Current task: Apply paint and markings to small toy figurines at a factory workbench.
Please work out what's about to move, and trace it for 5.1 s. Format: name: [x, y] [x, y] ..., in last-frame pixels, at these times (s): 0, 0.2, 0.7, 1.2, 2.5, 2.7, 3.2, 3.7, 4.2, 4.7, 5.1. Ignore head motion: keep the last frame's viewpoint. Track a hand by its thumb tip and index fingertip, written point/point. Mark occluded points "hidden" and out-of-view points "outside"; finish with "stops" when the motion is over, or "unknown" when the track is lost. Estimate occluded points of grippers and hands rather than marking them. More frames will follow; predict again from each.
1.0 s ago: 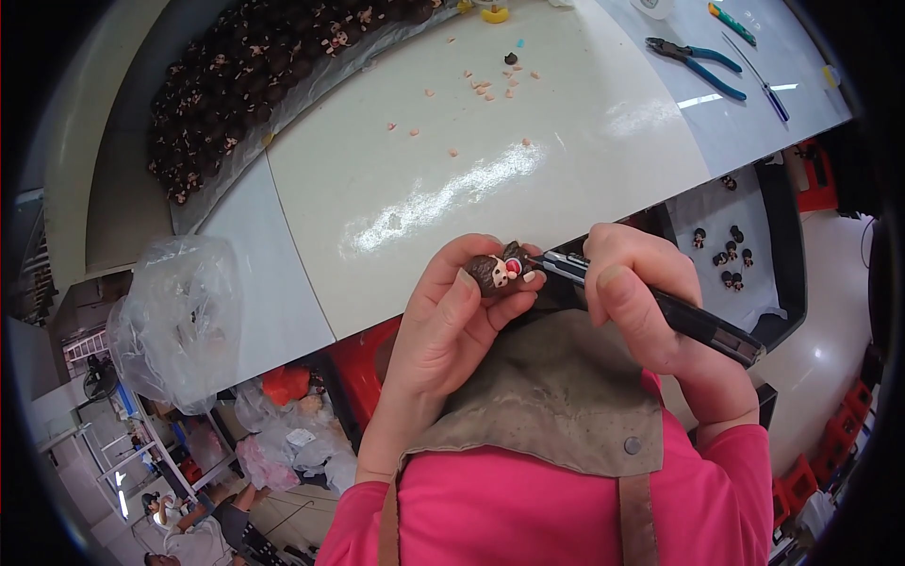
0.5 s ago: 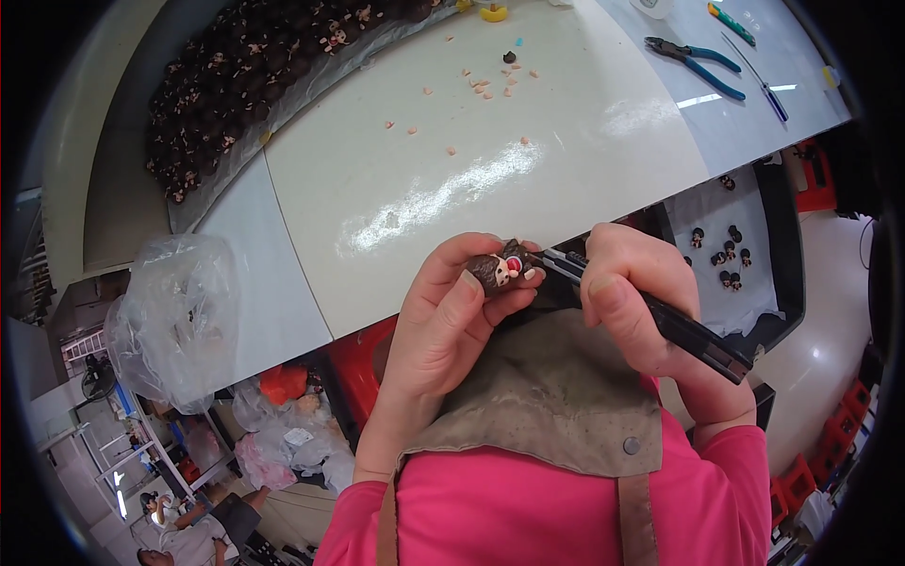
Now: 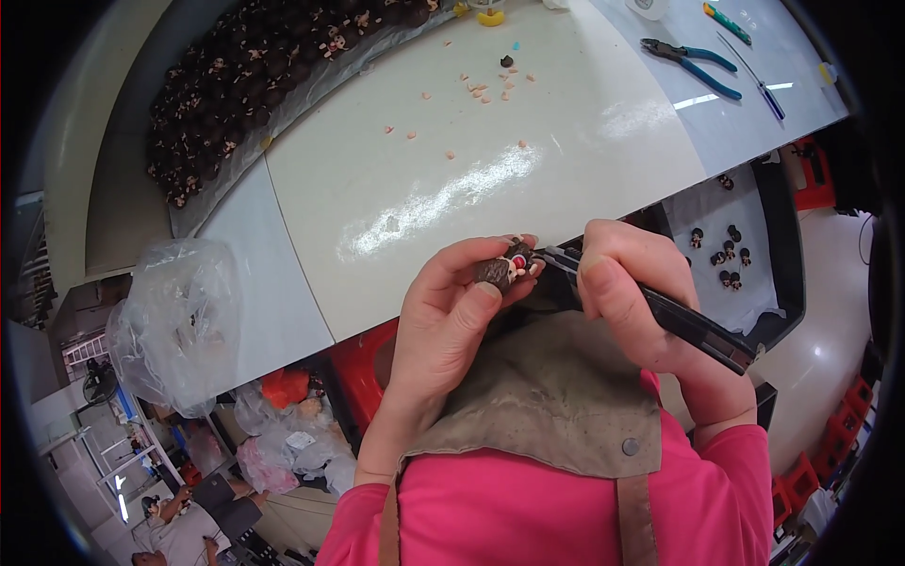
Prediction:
small brown-haired toy figurine: [506, 269] [507, 264] [505, 244] [521, 247] [514, 258] [511, 260] [507, 267] [507, 262] [512, 260] [518, 264] [518, 253]
black utility knife: [648, 306] [652, 297] [633, 256] [656, 283] [645, 259] [643, 258] [639, 253] [661, 272] [662, 313] [656, 315] [646, 283]
left hand: [487, 286]/[500, 237] [494, 288]/[502, 238] [513, 289]/[497, 226] [495, 236]/[504, 212] [482, 224]/[514, 212] [478, 225]/[511, 212] [467, 226]/[501, 208] [468, 228]/[504, 209] [474, 229]/[501, 211] [487, 234]/[511, 217] [490, 226]/[507, 207]
right hand: [591, 266]/[605, 301] [589, 255]/[595, 291] [617, 190]/[602, 261] [614, 242]/[600, 283] [628, 193]/[617, 270] [628, 190]/[617, 270] [631, 178]/[626, 260] [661, 188]/[647, 280] [605, 282]/[603, 308] [599, 283]/[582, 291] [613, 221]/[599, 283]

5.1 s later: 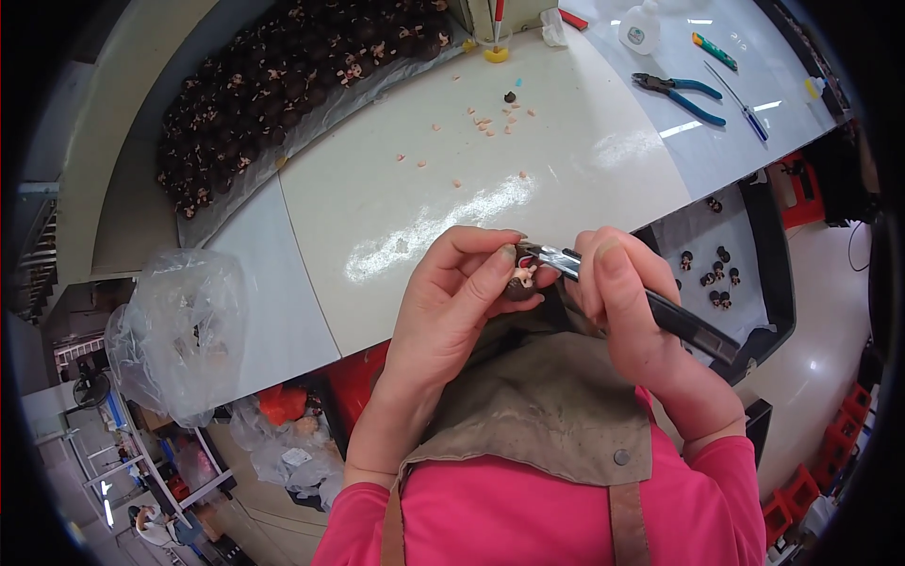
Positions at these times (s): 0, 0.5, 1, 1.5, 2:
small brown-haired toy figurine: [522, 273] [517, 273] [508, 277] [517, 290] [539, 306]
black utility knife: [632, 296] [625, 285] [621, 286] [612, 280] [679, 298]
left hand: [498, 249]/[513, 233] [486, 239]/[511, 227] [476, 241]/[510, 235] [488, 249]/[524, 246] [515, 269]/[551, 258]
right hand: [604, 244]/[592, 298] [626, 221]/[604, 287] [620, 229]/[598, 292] [613, 212]/[594, 281] [707, 269]/[674, 312]

